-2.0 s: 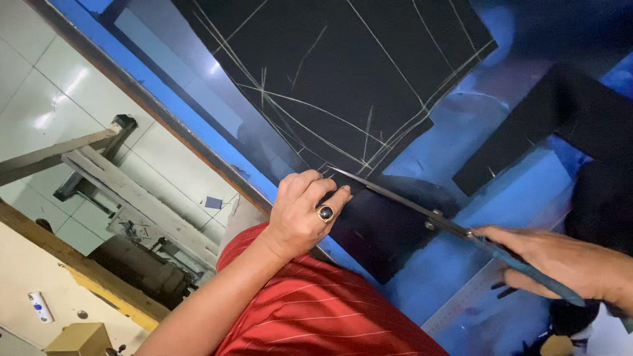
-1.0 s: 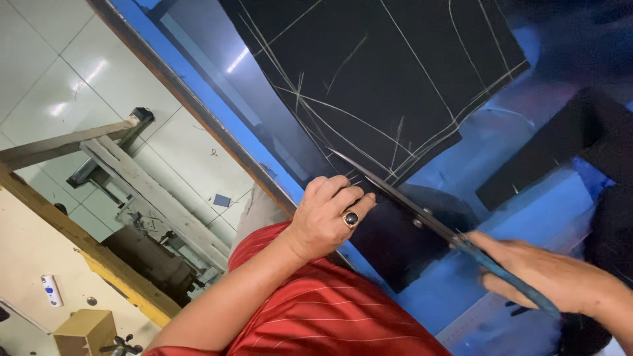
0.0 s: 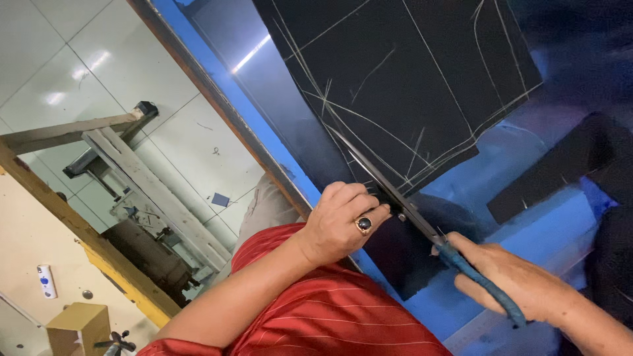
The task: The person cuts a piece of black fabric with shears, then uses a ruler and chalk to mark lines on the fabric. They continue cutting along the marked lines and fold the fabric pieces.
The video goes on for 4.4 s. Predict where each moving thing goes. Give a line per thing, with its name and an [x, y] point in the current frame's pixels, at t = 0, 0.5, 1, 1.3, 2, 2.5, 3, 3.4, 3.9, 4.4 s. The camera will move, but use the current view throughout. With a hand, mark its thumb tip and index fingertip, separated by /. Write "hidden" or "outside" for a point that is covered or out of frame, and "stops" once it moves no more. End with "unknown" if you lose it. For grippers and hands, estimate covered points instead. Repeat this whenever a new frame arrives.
large blue-handled shears: [420, 223] [419, 222] [402, 208] [400, 210] [533, 318] [316, 303] [346, 262] [344, 257] [344, 261] [356, 241]
wedge-shaped black fabric scrap: [364, 184] [362, 186] [363, 186] [353, 181] [487, 242] [496, 236] stops
left hand: [388, 217]/[387, 213] [382, 218]/[378, 217] [379, 219]/[375, 219] [373, 223]/[370, 219] [465, 268]/[526, 253] [410, 186]/[468, 152] [420, 175]/[470, 150] [419, 174]/[469, 149] [419, 174]/[467, 149] [420, 174]/[472, 148]
right hand: [457, 282]/[443, 270] [453, 284]/[455, 276] [436, 273]/[439, 263] [433, 273]/[438, 266] outside/[470, 351] outside/[290, 345] [298, 298]/[308, 283] [281, 309]/[293, 301] [298, 301]/[296, 286] [307, 275]/[311, 267]

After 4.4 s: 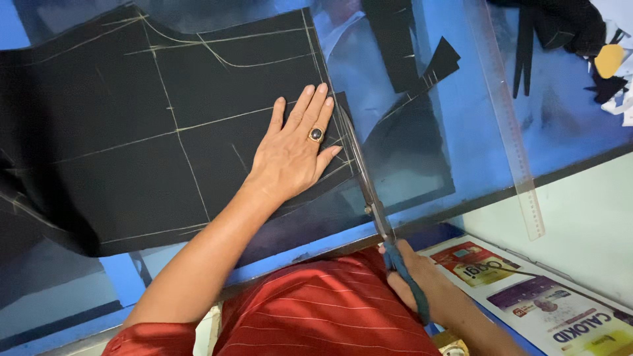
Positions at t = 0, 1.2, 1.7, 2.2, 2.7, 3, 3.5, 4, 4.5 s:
large blue-handled shears: [379, 216] [367, 193] [410, 191] [621, 48] [590, 3] outside [606, 12] [567, 40] [567, 40]
yellow tailor's chalk: [609, 60] [609, 60] [609, 60] [609, 60] [609, 60] [609, 60] [609, 60] [600, 58] [589, 141]
thin V-shaped black fabric strip: hidden [350, 124] [350, 124] [390, 112] [420, 122] stops
left hand: [339, 152]/[332, 102] [340, 152]/[332, 103] [341, 162]/[342, 120] [386, 149]/[378, 120] [409, 165]/[405, 156] [342, 193]/[340, 185] [334, 188]/[334, 180] [328, 192]/[326, 185] [318, 183]/[319, 174]
right hand: [388, 275]/[385, 263] [379, 259]/[374, 250] [394, 250]/[384, 238] [524, 118]/[566, 90] [520, 78]/[550, 38] [540, 82]/[555, 43] [530, 89]/[543, 58] [577, 70]/[623, 49] [598, 142]/[596, 149]

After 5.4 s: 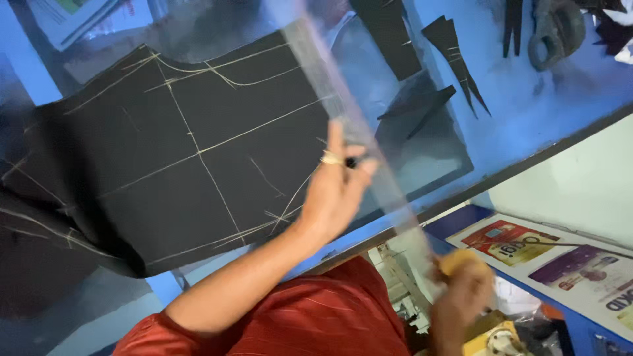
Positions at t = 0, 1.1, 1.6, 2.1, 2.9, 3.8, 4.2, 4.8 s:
long clear ruler: [354, 129] [324, 106] [327, 114] [330, 130] [334, 169] [307, 191] [287, 208] [280, 178]
yellow tailor's chalk: [461, 263] [342, 71] [357, 110] [380, 156] [380, 173] [327, 212] [311, 222] [330, 206]
left hand: [369, 172]/[341, 125] [330, 133]/[298, 96] [331, 132]/[292, 89] [335, 141]/[317, 117] [311, 191]/[329, 161] [295, 202]/[327, 173] [275, 214]/[305, 186] [271, 185]/[299, 153]
right hand: [479, 269]/[466, 265] [345, 78]/[350, 56] [360, 121]/[360, 99] [387, 163]/[386, 146] [381, 176]/[391, 168] [328, 213]/[338, 204] [311, 229]/[327, 219] [326, 213]/[343, 194]

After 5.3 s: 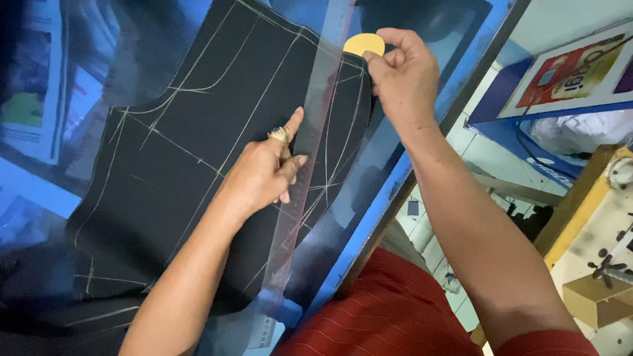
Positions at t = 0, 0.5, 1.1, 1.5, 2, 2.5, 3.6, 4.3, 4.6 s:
large chalk-marked black trouser panel: [220, 172] [218, 174] [216, 172] [216, 172] [216, 172] [218, 175] [221, 230] [209, 225] [197, 242]
long clear ruler: [310, 138] [316, 155] [315, 179] [268, 189] [318, 96] [319, 96] [368, 186] [342, 180] [304, 214]
yellow tailor's chalk: [364, 46] [360, 94] [345, 190] [380, 131] [367, 45] [357, 56] [265, 215] [369, 135] [430, 116]
left hand: [302, 166]/[304, 114] [308, 175]/[305, 121] [313, 185]/[298, 134] [252, 162]/[237, 139] [321, 100]/[299, 108] [318, 98]/[300, 108] [290, 178]/[281, 186] [238, 165]/[249, 170] [192, 274]/[219, 277]
right hand: [369, 58]/[377, 43] [360, 97]/[361, 85] [350, 190]/[352, 168] [384, 129]/[389, 106] [371, 49]/[353, 30] [358, 60]/[330, 51] [271, 160]/[263, 151] [368, 132]/[375, 135] [443, 98]/[437, 99]

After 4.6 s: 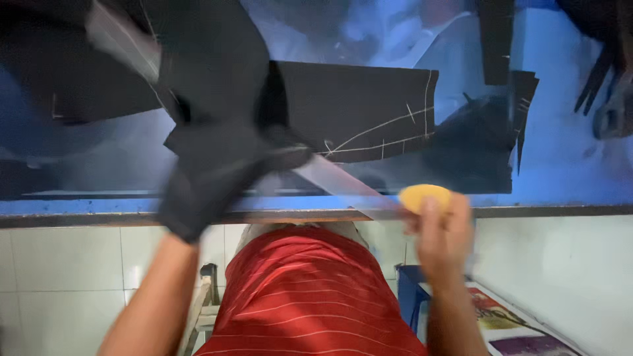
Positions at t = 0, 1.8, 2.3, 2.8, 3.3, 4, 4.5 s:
large blue-handled shears: [615, 107] [606, 111] [532, 157] [448, 210] [353, 269] [320, 196] [320, 183]
long clear ruler: [307, 165] [489, 87] stops
yellow tailor's chalk: [425, 200] [506, 123] stops
small curved black fabric piece: [346, 109] [346, 109] [346, 109] [346, 109] [346, 109] [334, 110] [330, 111]
left hand: [201, 111]/[211, 133] [183, 166]/[180, 159] [222, 184]/[217, 182] [259, 164]/[261, 162] [282, 174]/[288, 175] [298, 157]/[292, 180] [297, 157]/[295, 182]
right hand: [437, 204]/[432, 203] [589, 116]/[595, 106] unknown

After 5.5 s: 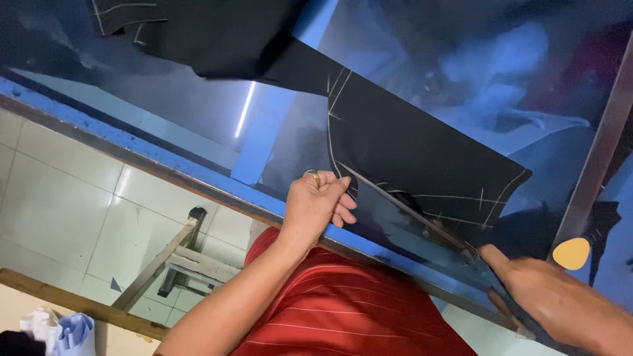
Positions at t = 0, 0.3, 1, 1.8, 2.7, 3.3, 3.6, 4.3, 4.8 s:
large blue-handled shears: [443, 235] [433, 241] [384, 260] [348, 249] [310, 219] [309, 189] [313, 180] [349, 190] [484, 299]
irregular black fabric remnant: [213, 35] [213, 35] [213, 35] [213, 35] [213, 35] [213, 35] [213, 35] outside outside
left hand: [349, 182]/[346, 201] [348, 185]/[342, 201] [327, 192]/[324, 201] [308, 190]/[304, 199] [277, 181]/[277, 188] [275, 181]/[268, 187] [277, 179]/[272, 185] [207, 65]/[224, 72] [420, 208]/[426, 151]
right hand: [487, 304]/[482, 289] [467, 305]/[456, 297] [392, 326]/[387, 304] [339, 317]/[340, 307] [275, 279]/[282, 260] [265, 253]/[272, 233] [271, 240]/[270, 232] [312, 257]/[311, 236] [419, 338]/[421, 310]

